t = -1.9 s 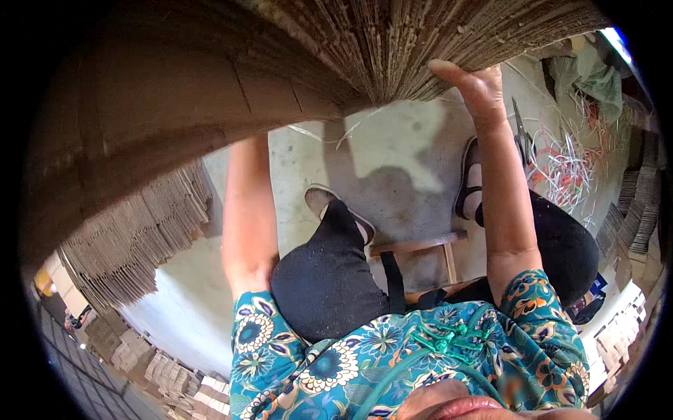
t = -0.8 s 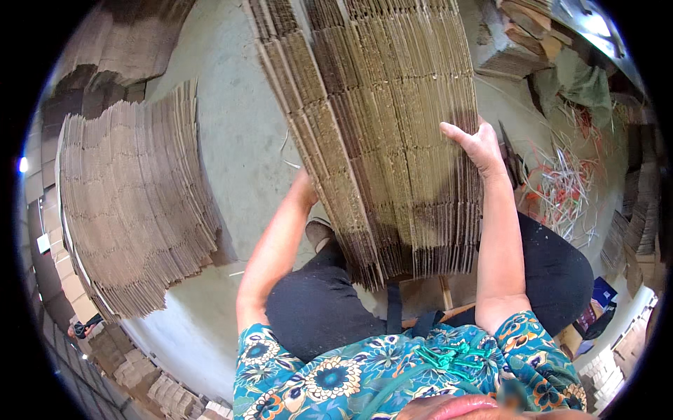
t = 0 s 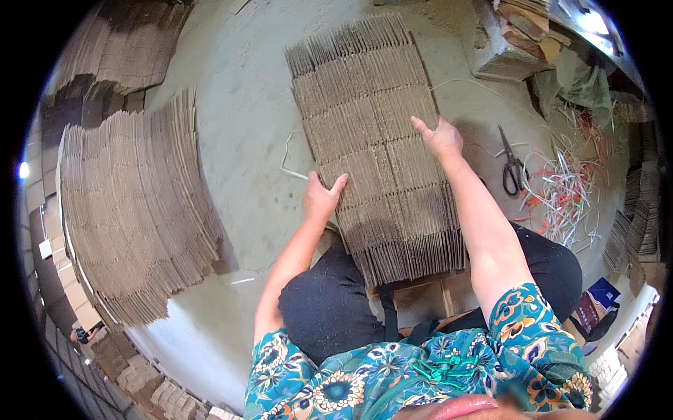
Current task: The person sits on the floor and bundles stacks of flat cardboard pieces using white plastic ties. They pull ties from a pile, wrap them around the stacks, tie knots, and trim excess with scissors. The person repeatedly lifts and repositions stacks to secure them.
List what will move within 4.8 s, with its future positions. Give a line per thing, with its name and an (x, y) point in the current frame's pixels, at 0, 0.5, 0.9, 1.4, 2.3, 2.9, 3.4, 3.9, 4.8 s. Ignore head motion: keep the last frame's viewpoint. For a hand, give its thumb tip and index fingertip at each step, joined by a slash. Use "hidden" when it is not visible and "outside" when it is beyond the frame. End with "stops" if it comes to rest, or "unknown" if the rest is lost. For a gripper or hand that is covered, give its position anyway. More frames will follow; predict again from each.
left hand: (342, 176)/(321, 173) (411, 192)/(418, 153) (412, 192)/(416, 155) unknown
right hand: (413, 120)/(440, 119) (415, 99)/(440, 76) (404, 62)/(417, 42) (414, 45)/(417, 38) (391, 47)/(401, 43) (383, 51)/(396, 45) (384, 48)/(392, 43) (377, 51)/(385, 45) (365, 53)/(379, 46)

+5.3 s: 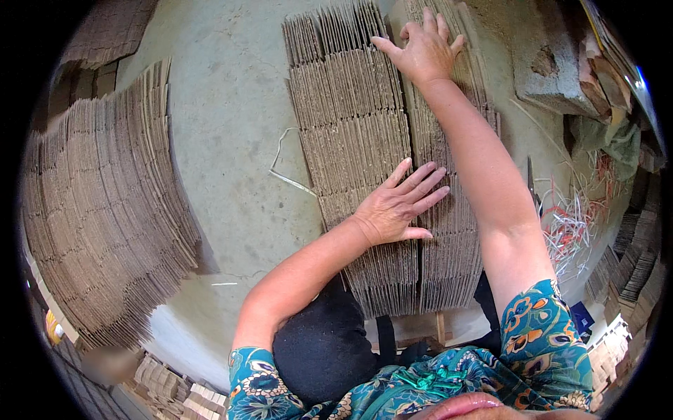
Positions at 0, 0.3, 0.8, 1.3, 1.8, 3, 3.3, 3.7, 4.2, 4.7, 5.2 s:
thick stack of slotted cardboard pieces: (395, 151) (396, 149) (397, 148) (398, 146) (399, 146) (398, 145) (395, 147) (397, 145) (391, 149) (409, 157) (415, 157)
right hand: (385, 40)/(405, 35) (395, 36)/(405, 31) (384, 37)/(397, 27) (362, 45)/(386, 35) (352, 45)/(378, 34) (355, 42)/(361, 36) (341, 49)/(356, 36) (341, 44)/(353, 40) (326, 56)/(343, 49) (346, 51)/(353, 37) (351, 46)/(358, 29)

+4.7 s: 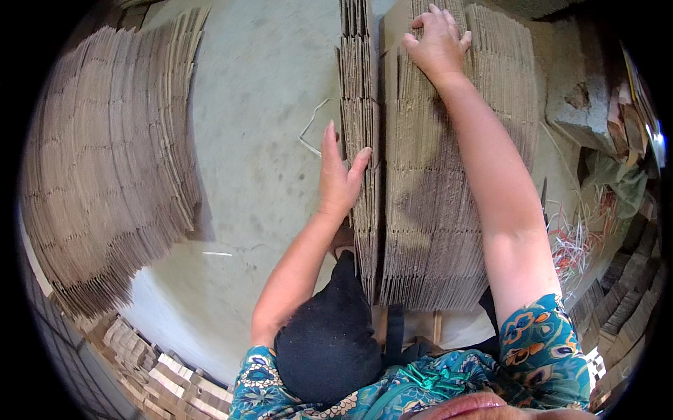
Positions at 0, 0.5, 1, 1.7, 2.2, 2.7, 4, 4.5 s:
thick stack of slotted cardboard pieces: (447, 152) (449, 155) (448, 159) (452, 163) (460, 164) (451, 168) (435, 161) (435, 161)
thin batch of flat cardboard pieces: (361, 136) (362, 149) (341, 146) (158, 155) (236, 141) stops
white plastic tie: (301, 138) (301, 138) (301, 138) (301, 138) (301, 138) (301, 138) (483, 130) (535, 173)
left hand: (369, 152)/(330, 123) (372, 186)/(336, 153) (352, 180)/(324, 157) (175, 156)/(151, 151) (421, 179)/(384, 138) (410, 172)/(379, 147) (484, 226)/(491, 194) (489, 224)/(499, 194)
right hand: (411, 37)/(421, 26) (414, 34)/(424, 21) (422, 33)/(429, 18) (420, 34)/(426, 18) (482, 64)/(496, 39) (484, 194)/(491, 168) (487, 135)/(484, 128) (517, 143)/(508, 138)

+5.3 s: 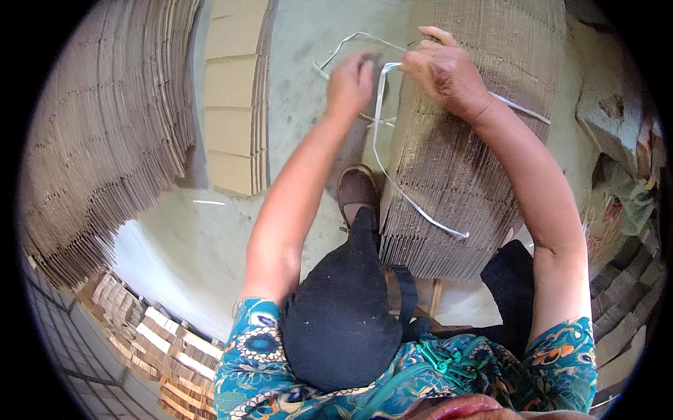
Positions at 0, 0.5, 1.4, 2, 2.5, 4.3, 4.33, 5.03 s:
white plastic tie: (394, 66) (411, 63) (392, 47) (421, 76) (424, 67) (426, 77) (425, 76) (432, 83)
left hand: (373, 65)/(371, 60) (347, 73)/(349, 72) (412, 77)/(415, 59) (414, 74)/(416, 75) (408, 72)/(413, 71) (388, 63)/(396, 69) (386, 60)/(395, 66) (388, 45)/(400, 57)
right hand: (409, 68)/(412, 69) (411, 62)/(418, 61) (397, 52)/(393, 51) (432, 81)/(437, 79) (431, 70)/(436, 63) (438, 76)/(441, 72) (437, 76)/(441, 72) (454, 80)/(467, 81)

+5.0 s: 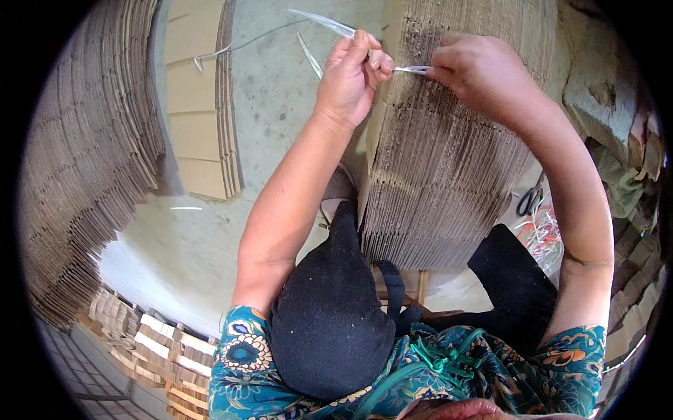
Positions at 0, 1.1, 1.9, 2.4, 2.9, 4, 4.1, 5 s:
white plastic tie: (412, 69) (474, 93) (391, 67) (403, 57) (410, 72) (410, 65) (411, 61) (466, 90)
white plastic tie: (311, 58) (311, 58) (311, 58) (311, 58) (311, 58) (311, 58) (311, 58) (522, 165)
left hand: (360, 31)/(374, 45) (400, 45)/(399, 52) (362, 47)/(376, 58) (397, 54)/(399, 47) (399, 75)/(398, 65) (394, 62)/(395, 61) (393, 63)/(393, 62) (353, 112)/(355, 108)
right hand: (437, 69)/(452, 69) (357, 65)/(367, 61) (398, 64)/(401, 66) (405, 73)/(407, 67) (415, 71)/(412, 61) (413, 64)/(418, 59) (414, 63)/(421, 59) (507, 173)/(516, 156)

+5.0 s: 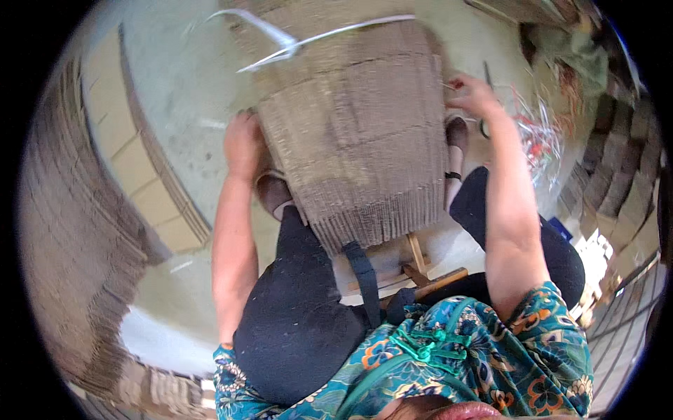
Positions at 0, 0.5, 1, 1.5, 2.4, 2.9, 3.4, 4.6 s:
white plastic tie: (446, 84) (421, 82) (444, 94) (260, 157) (413, 101) (454, 82) stops
black-handled scissors: (488, 94) (488, 94) (488, 94) (488, 94) (488, 94) (488, 94) (492, 103) (459, 83)
left hand: (260, 127)/(260, 121) (238, 131)/(236, 127) (266, 128)/(258, 124) (253, 143)/(260, 138) (276, 126)/(273, 126) (258, 131)/(257, 131) (253, 99)/(243, 96) (124, 85)/(132, 68)
right hand: (449, 103)/(452, 82) (428, 88)/(430, 82) (457, 104)/(461, 100) (439, 128)/(425, 130) (320, 118)/(331, 112) (503, 134)/(506, 132) (478, 128)/(490, 119) (446, 140)/(454, 55)

